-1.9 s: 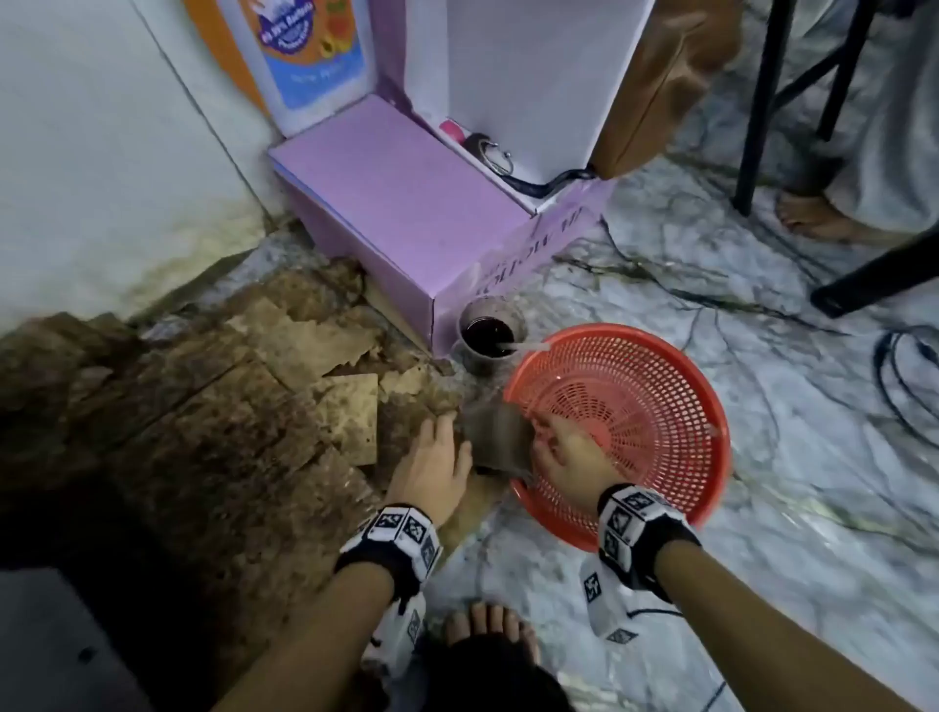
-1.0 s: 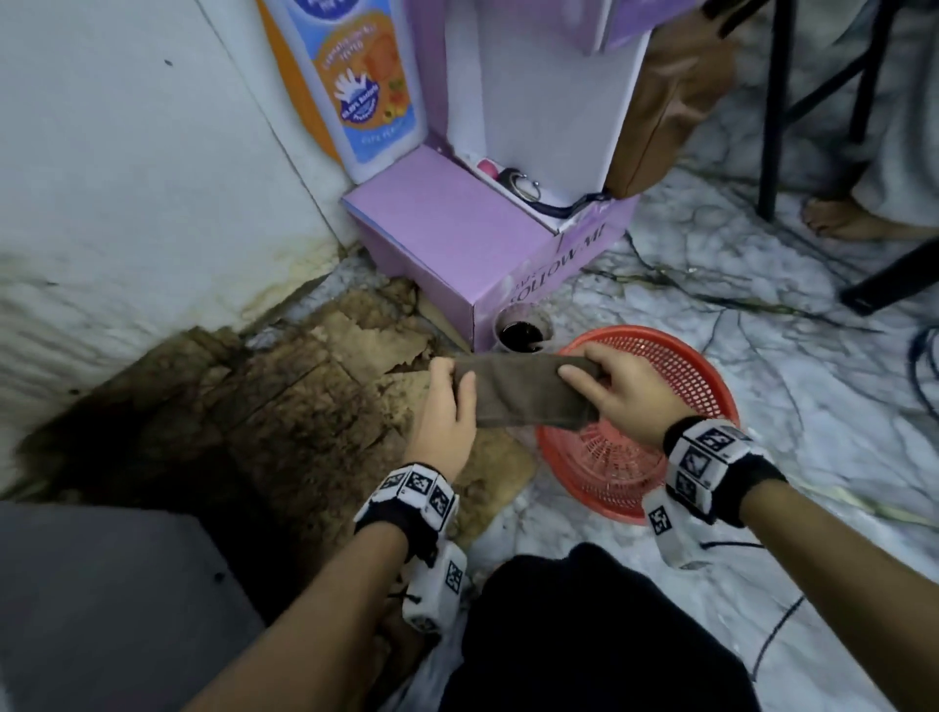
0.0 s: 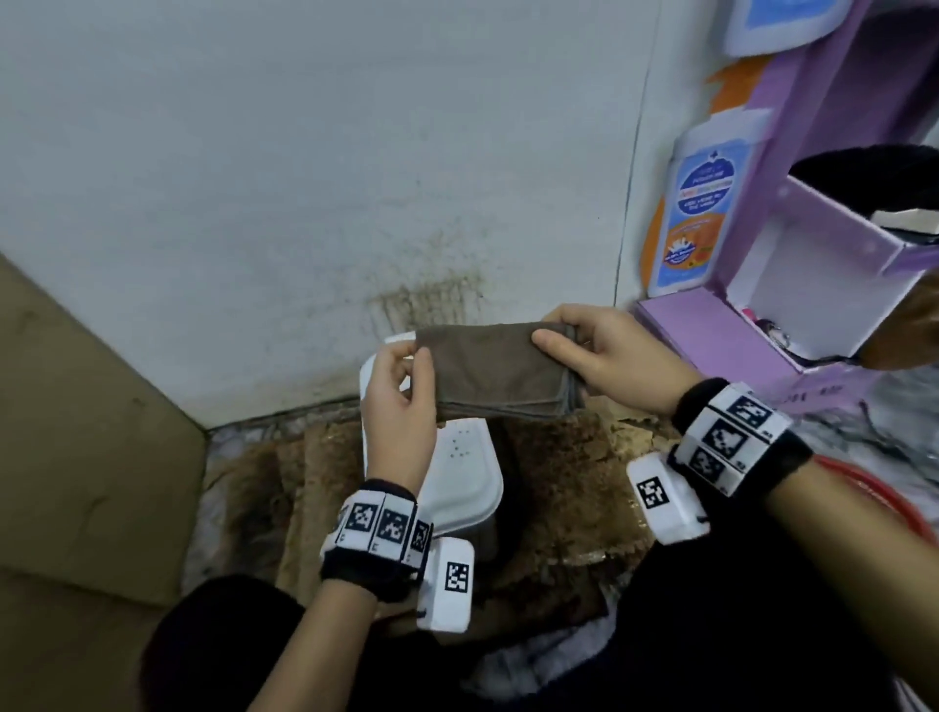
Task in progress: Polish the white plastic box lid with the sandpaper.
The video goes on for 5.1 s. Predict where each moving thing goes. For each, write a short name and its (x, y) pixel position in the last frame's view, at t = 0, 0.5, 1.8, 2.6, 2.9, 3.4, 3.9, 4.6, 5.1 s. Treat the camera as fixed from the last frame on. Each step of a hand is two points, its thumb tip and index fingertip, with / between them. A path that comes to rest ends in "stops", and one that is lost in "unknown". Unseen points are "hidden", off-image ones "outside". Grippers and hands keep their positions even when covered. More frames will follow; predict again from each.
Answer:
folded gray-brown sandpaper: (494, 368) (454, 424) (435, 438) (447, 439) (450, 437) (451, 416) (461, 453) (457, 434) (450, 424)
left hand: (425, 349)/(433, 348) (383, 399)/(391, 399) (378, 434)/(357, 411) (441, 511)/(356, 440) (434, 519)/(359, 435) stops
right hand: (537, 332)/(541, 348) (494, 391)/(496, 399) (430, 454)/(434, 408) (437, 467)/(444, 421) (438, 462)/(447, 416) (440, 430)/(448, 386) (452, 483)/(460, 436) (451, 456)/(451, 414) (443, 440)/(448, 398)

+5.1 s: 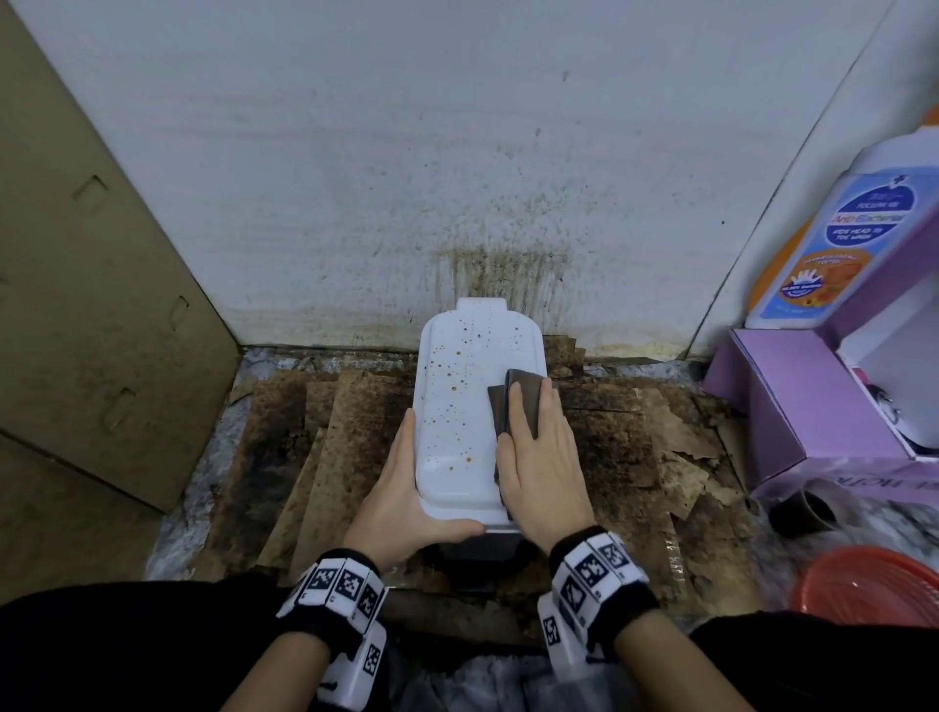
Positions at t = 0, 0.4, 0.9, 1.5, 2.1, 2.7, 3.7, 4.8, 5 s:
folded gray-brown sandpaper: (519, 417) (520, 420) (520, 417) (523, 442) (515, 369) (517, 391) (514, 355) (526, 448) (523, 445)
right hand: (509, 434)/(523, 386) (509, 445)/(518, 394) (506, 438)/(521, 388) (508, 471)/(522, 413) (500, 372)/(512, 332) (501, 404)/(520, 357) (497, 361)/(509, 322) (512, 481)/(522, 422) (509, 476)/(519, 417)

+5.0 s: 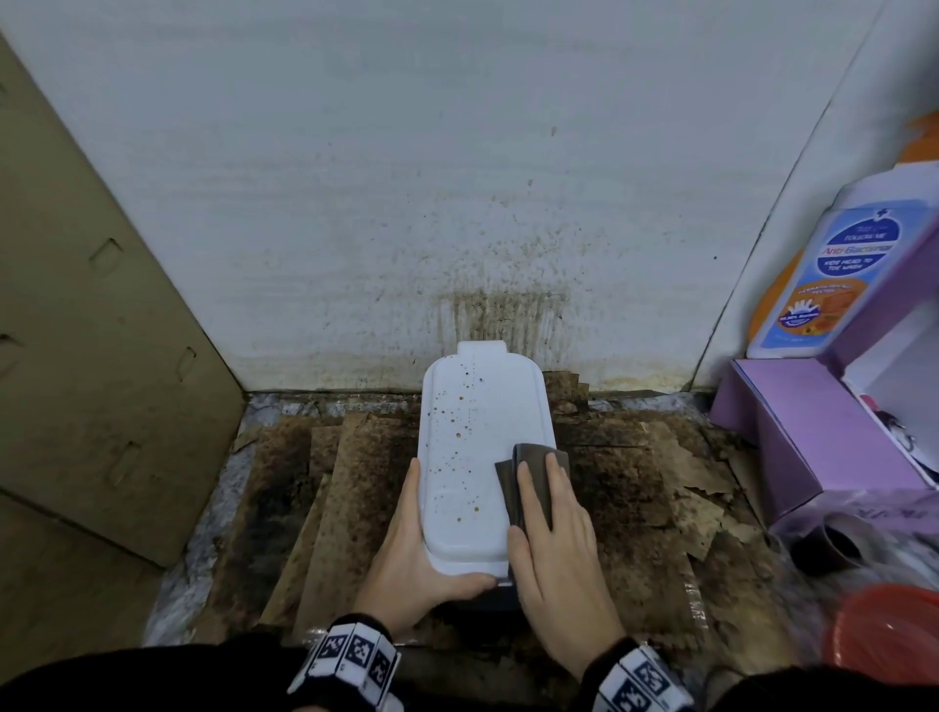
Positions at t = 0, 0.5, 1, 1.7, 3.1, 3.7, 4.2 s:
folded gray-brown sandpaper: (530, 493) (523, 431) (533, 489) (529, 462) (513, 375) (534, 496) (525, 489)
right hand: (517, 526)/(524, 464) (515, 447)/(523, 400) (523, 518)/(529, 466) (521, 484)/(528, 434) (503, 377)/(509, 342) (525, 531)/(532, 473) (510, 521)/(517, 467)

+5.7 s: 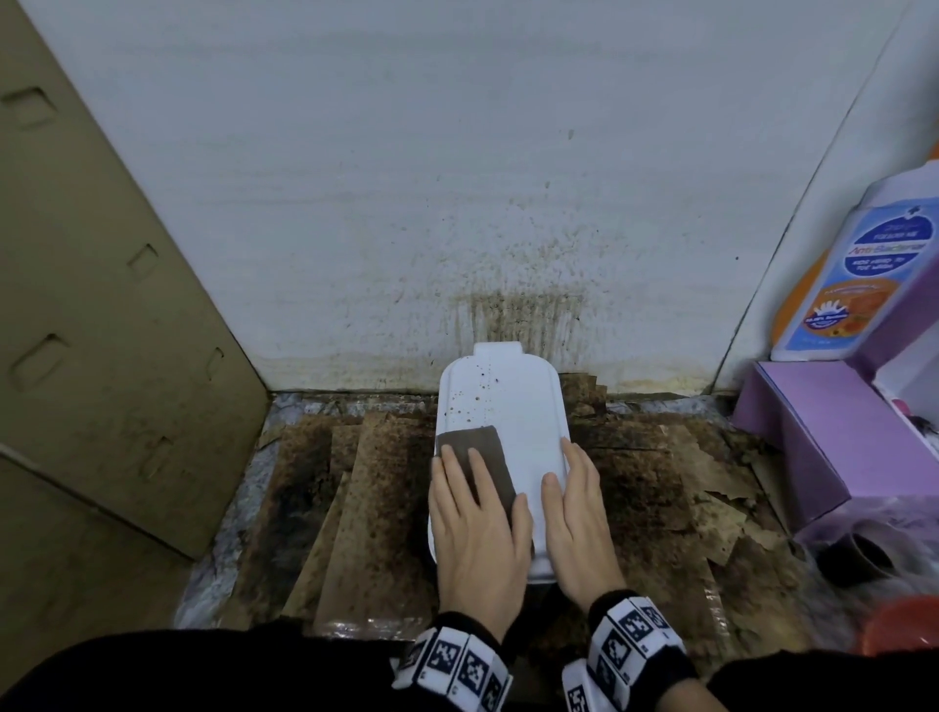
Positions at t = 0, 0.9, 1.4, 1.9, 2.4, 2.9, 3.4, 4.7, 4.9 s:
folded gray-brown sandpaper: (475, 477) (473, 420) (470, 442) (470, 460) (474, 380) (470, 442) (477, 417) (469, 472) (471, 469)
left hand: (520, 499)/(474, 471) (498, 420)/(459, 384) (501, 451)/(462, 399) (490, 460)/(466, 414) (491, 380)/(472, 345) (477, 447)/(472, 436) (483, 432)/(481, 422) (491, 476)/(480, 423) (496, 471)/(490, 440)

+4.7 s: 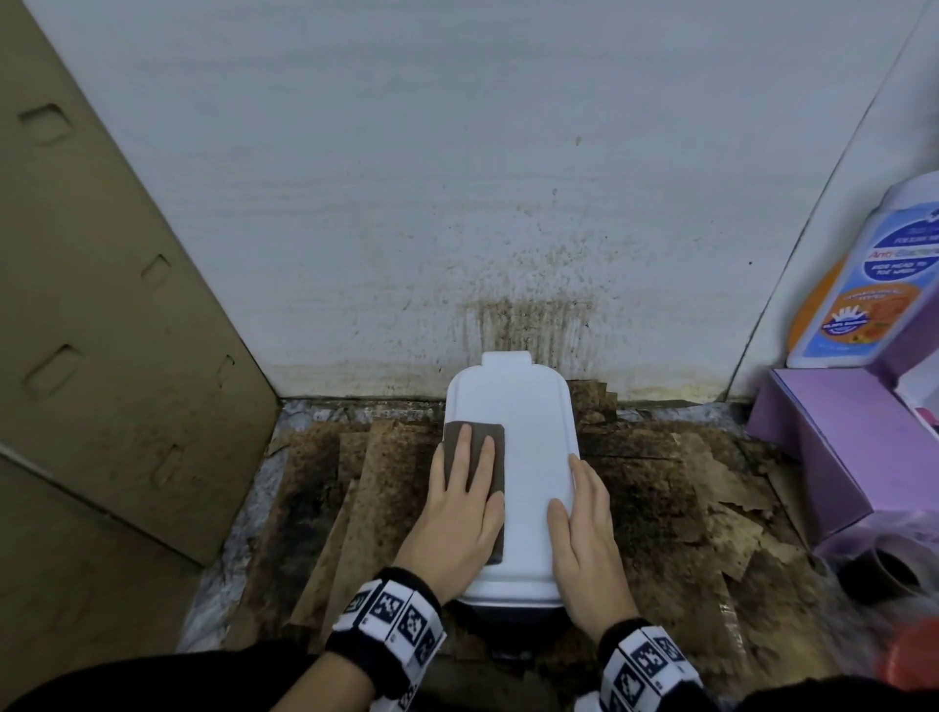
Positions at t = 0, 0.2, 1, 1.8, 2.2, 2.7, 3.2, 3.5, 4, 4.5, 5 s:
folded gray-brown sandpaper: (474, 484) (476, 482) (478, 404) (494, 448) (494, 406) (476, 478) (472, 546) (472, 533) (453, 501) (455, 543) (462, 470)
left hand: (496, 489)/(485, 434) (501, 484)/(496, 451) (486, 419)/(479, 418) (517, 457)/(512, 414) (512, 407)/(505, 369) (497, 484)/(486, 447) (492, 558)/(484, 507) (492, 536)/(470, 478) (449, 492)/(430, 454) (458, 538)/(424, 494) (471, 456)/(447, 419)

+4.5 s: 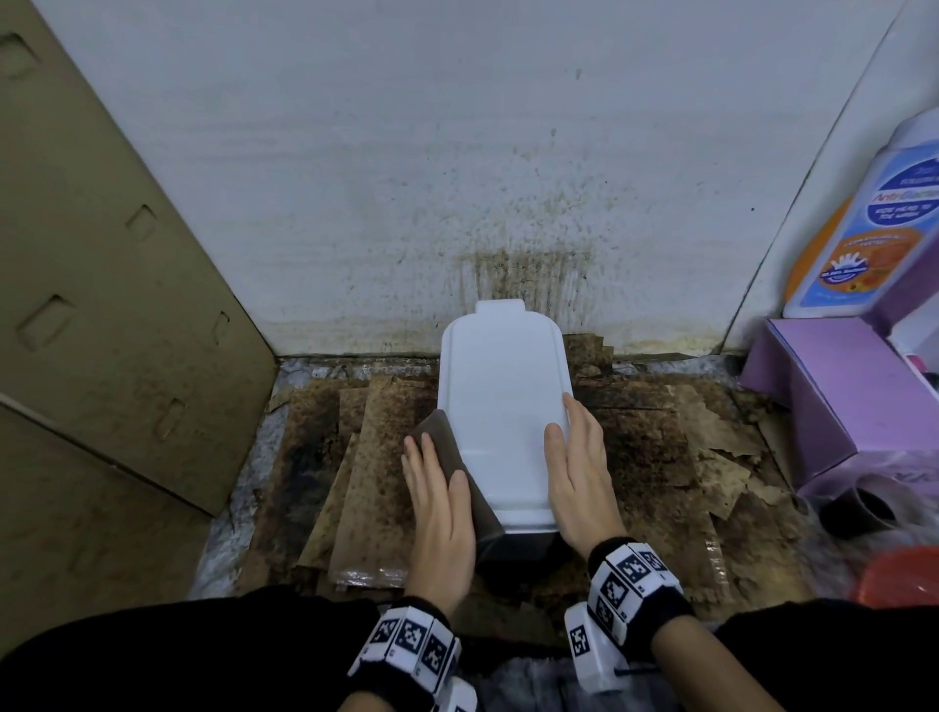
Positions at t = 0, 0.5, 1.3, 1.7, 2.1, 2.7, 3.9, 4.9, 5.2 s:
folded gray-brown sandpaper: (455, 479) (460, 412) (460, 464) (474, 491) (458, 472) (473, 429) (505, 432) (550, 417) (554, 449)
left hand: (458, 474)/(424, 435) (469, 398)/(444, 364) (466, 454)/(424, 420) (486, 487)/(419, 464) (455, 462)/(408, 439) (501, 440)/(472, 402) (456, 447)/(461, 411) stops
right hand: (553, 428)/(567, 395) (554, 428)/(567, 394) (553, 430)/(566, 394) (555, 430)/(566, 395) (554, 428)/(568, 395) (559, 428)/(567, 393) (490, 462)/(501, 419) (551, 411)/(570, 376) (553, 456)/(573, 412)

